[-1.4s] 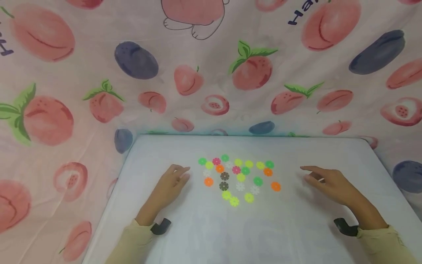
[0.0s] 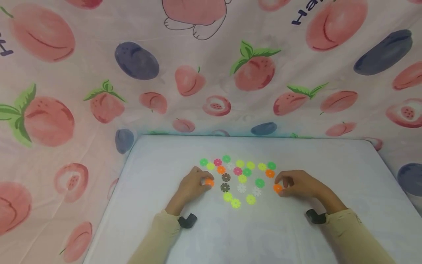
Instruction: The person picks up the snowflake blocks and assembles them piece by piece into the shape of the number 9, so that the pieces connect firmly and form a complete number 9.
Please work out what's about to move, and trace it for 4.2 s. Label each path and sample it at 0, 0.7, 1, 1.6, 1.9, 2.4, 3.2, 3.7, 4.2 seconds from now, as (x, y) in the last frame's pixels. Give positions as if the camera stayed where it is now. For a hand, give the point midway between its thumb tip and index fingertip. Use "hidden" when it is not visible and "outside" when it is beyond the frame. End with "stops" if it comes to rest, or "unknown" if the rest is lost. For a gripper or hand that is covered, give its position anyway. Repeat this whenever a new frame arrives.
orange snowflake block: (209, 182) (210, 182) (216, 183) (230, 188) (236, 189) (237, 190) (238, 192) (235, 193) (234, 194)
orange snowflake block: (278, 188) (279, 188) (272, 185) (258, 183) (252, 184) (248, 184) (244, 190) (241, 191) (239, 190)
left hand: (213, 183) (211, 181) (217, 181) (231, 184) (236, 184) (238, 186) (239, 187) (236, 186) (235, 187)
right hand: (279, 189) (279, 187) (271, 185) (258, 184) (254, 185) (250, 186) (249, 192) (246, 194) (243, 193)

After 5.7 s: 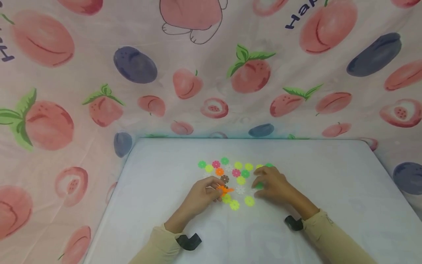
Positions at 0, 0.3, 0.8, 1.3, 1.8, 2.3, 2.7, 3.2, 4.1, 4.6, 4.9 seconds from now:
white snowflake block: (255, 192) (255, 192) (253, 191) (244, 190) (242, 190) stops
left hand: (224, 189) (225, 189) (225, 190) (226, 192) (228, 194) (229, 194) (228, 193) (229, 193) (229, 193) (229, 193) (233, 195)
right hand: (255, 191) (254, 193) (254, 192) (247, 190) (244, 190) (246, 188) (245, 188) (244, 189) stops

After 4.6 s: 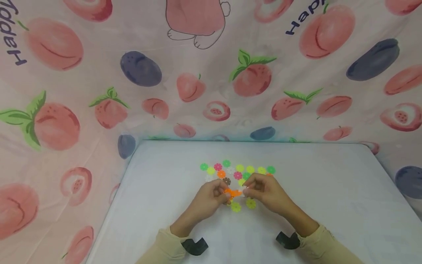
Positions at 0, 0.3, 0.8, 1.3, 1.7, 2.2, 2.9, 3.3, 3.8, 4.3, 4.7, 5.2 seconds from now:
orange snowflake block: (228, 191) (228, 194) (224, 198) (220, 198) (218, 195) (224, 204) (223, 207) (224, 208) (224, 207) (225, 206) (223, 205) (222, 205)
orange snowflake block: (235, 194) (235, 195) (232, 197) (227, 196) hidden hidden (227, 202) (228, 202) (228, 201) (229, 200) stops
white snowflake block: (243, 191) (242, 193) (241, 194) (233, 194) (232, 193) stops
green snowflake block: (260, 187) (260, 187) (260, 187) (260, 187) (260, 187) (259, 187) (255, 186) (250, 187) (245, 190) (244, 190) stops
right hand: (244, 190) (243, 191) (247, 189) (262, 180) (262, 184) (262, 186) (257, 185) (252, 187) (248, 190) (246, 192) stops

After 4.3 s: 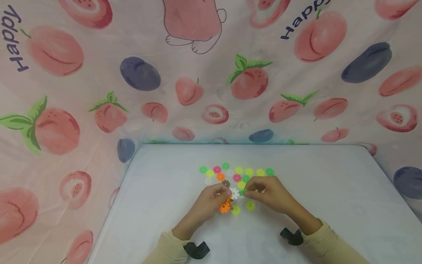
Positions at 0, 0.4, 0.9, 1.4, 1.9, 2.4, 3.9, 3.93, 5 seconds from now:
orange snowflake block: (225, 209) (222, 208) (222, 207) (222, 208) (230, 216) (227, 216) (226, 220) (226, 220) (219, 213)
orange snowflake block: (228, 202) (226, 202) (226, 201) (225, 202) (232, 208) (229, 208) (227, 212) (227, 211) (223, 206)
white snowflake block: (235, 194) (234, 193) (232, 193) (232, 193) (236, 199) (231, 199) stops
green snowflake block: (243, 192) (240, 193) (239, 192) (236, 193) (239, 195) (234, 195) stops
orange snowflake block: (268, 177) (268, 177) (268, 177) (268, 177) (268, 177) hidden (269, 180) (269, 179) (243, 191)
left hand: (233, 194) (233, 195) (232, 194) (231, 194) (235, 199) (231, 198) (230, 202) (230, 202) (229, 198)
right hand: (245, 194) (244, 195) (243, 194) (241, 194) (244, 193) (264, 175) (269, 181) (269, 181) (244, 191)

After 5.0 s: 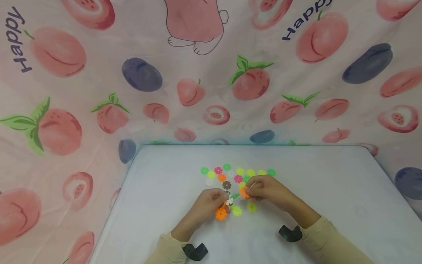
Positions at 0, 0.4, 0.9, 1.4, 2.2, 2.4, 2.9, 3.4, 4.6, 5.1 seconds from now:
orange snowflake block: (221, 214) (221, 214) (222, 215) (223, 215) (223, 214) (223, 215) (221, 217) (224, 221) (236, 225) (236, 227)
orange snowflake block: (225, 207) (225, 207) (226, 207) (226, 208) (226, 207) (226, 207) (225, 210) (227, 213) (233, 217) (232, 219)
white snowflake block: (229, 200) (230, 199) (230, 200) (231, 201) (231, 199) (231, 200) (231, 203) (231, 205) (229, 210) (227, 211)
green snowflake block: (235, 196) (235, 196) (236, 196) (237, 196) (236, 196) (236, 196) (234, 200) (235, 200) hidden (228, 203)
orange snowflake block: (245, 192) (244, 193) (245, 193) (245, 194) (244, 194) (245, 194) (243, 199) (242, 197) (232, 193) (231, 194)
right hand: (246, 191) (246, 192) (247, 193) (247, 193) (245, 193) (246, 194) (245, 197) (243, 195) (270, 170) (272, 174)

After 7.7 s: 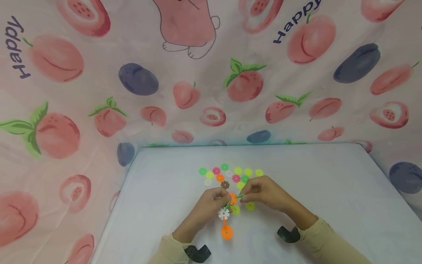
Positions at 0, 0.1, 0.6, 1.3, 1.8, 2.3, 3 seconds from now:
right hand: (242, 199) (243, 199) (240, 201) (241, 199) (242, 198) (242, 201) (260, 174)

